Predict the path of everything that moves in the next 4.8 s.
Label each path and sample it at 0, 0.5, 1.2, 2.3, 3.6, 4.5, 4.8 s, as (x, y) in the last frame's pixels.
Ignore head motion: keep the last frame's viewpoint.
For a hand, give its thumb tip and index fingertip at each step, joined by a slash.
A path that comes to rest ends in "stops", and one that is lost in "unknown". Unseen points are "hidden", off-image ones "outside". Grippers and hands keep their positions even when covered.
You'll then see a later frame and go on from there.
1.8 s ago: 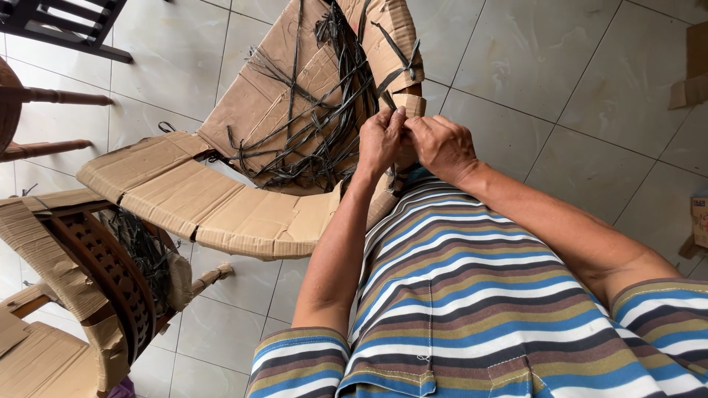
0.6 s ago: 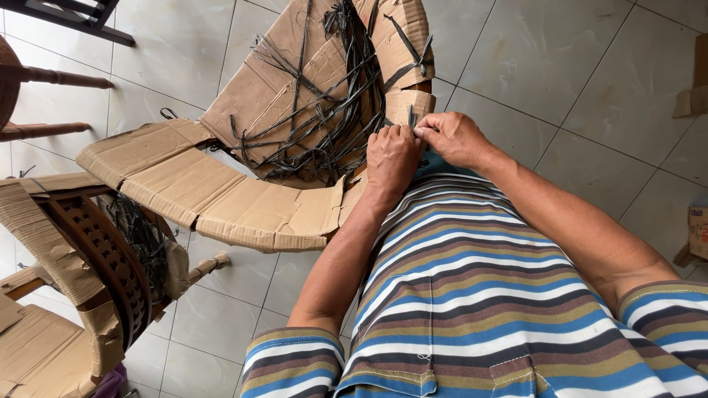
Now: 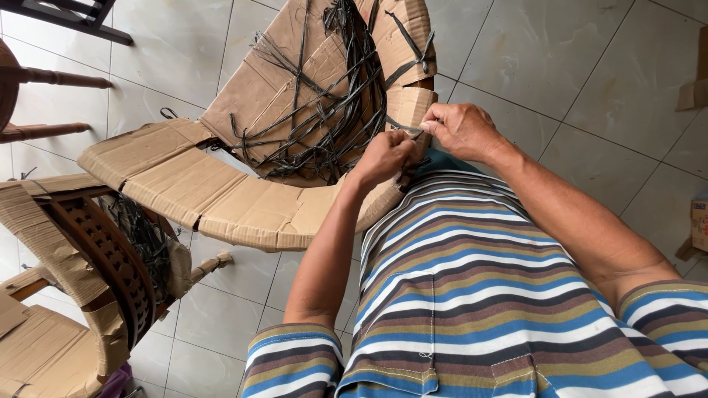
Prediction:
left hand: (415, 147)/(415, 157) (401, 118)/(411, 121) (404, 138)/(397, 141) (399, 131)/(392, 139) (408, 132)/(402, 133) (394, 129)/(399, 132) (394, 128)/(399, 131)
right hand: (425, 122)/(427, 128) (421, 124)/(424, 130) (437, 122)/(441, 129) (450, 124)/(443, 122) (425, 127)/(428, 123) (421, 124)/(417, 124) (416, 136)/(415, 130)

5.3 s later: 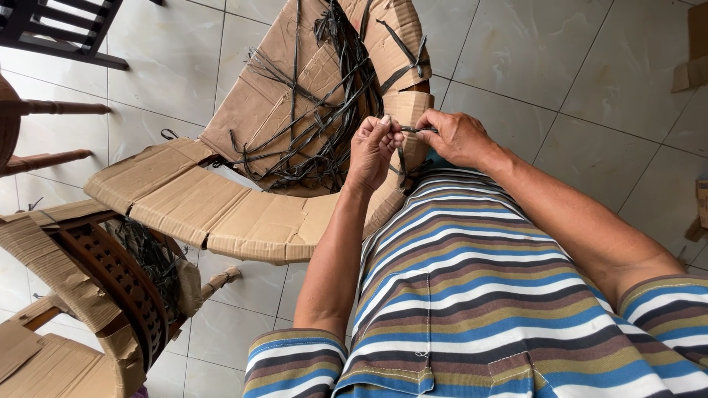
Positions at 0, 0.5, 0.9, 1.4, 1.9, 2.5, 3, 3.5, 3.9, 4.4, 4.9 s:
black plastic tie string: (410, 129) (413, 132) (419, 131) (428, 129) (426, 127) (437, 123) (423, 117) (420, 119) (418, 120) (430, 124) (412, 116)
left hand: (388, 116)/(387, 125) (405, 138)/(398, 137) (419, 139)/(411, 139) (420, 132)/(414, 134) (411, 141)/(404, 147) (431, 117)/(432, 120) (428, 127)/(425, 129) (429, 128)/(428, 125) (427, 129)/(426, 128) (427, 122)/(428, 123) (427, 117)/(429, 127)
right hand: (420, 134)/(421, 131) (431, 124)/(433, 128) (426, 123)/(430, 133) (440, 115)/(440, 127) (462, 114)/(462, 125) (448, 117)/(452, 127) (437, 107)/(428, 101) (436, 112)/(437, 123) (437, 112)/(435, 106) (436, 115)/(437, 123) (431, 123)/(430, 115)

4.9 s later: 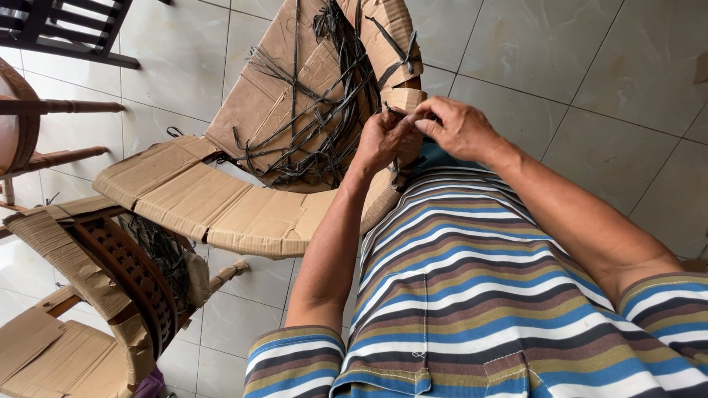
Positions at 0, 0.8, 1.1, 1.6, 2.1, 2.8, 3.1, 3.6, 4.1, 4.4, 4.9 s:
left hand: (415, 115)/(419, 124) (415, 131)/(401, 105) (417, 131)/(404, 105) (412, 130)/(391, 106) (410, 129)/(395, 104) (404, 127)/(402, 127) (403, 128)/(405, 125) (411, 132)/(406, 125) (406, 128)/(405, 124) (406, 129)/(407, 123) (409, 132)/(404, 129)
right hand: (417, 121)/(417, 113) (419, 118)/(418, 115) (417, 117)/(413, 115) (415, 118)/(411, 115) (415, 124)/(411, 120) stops

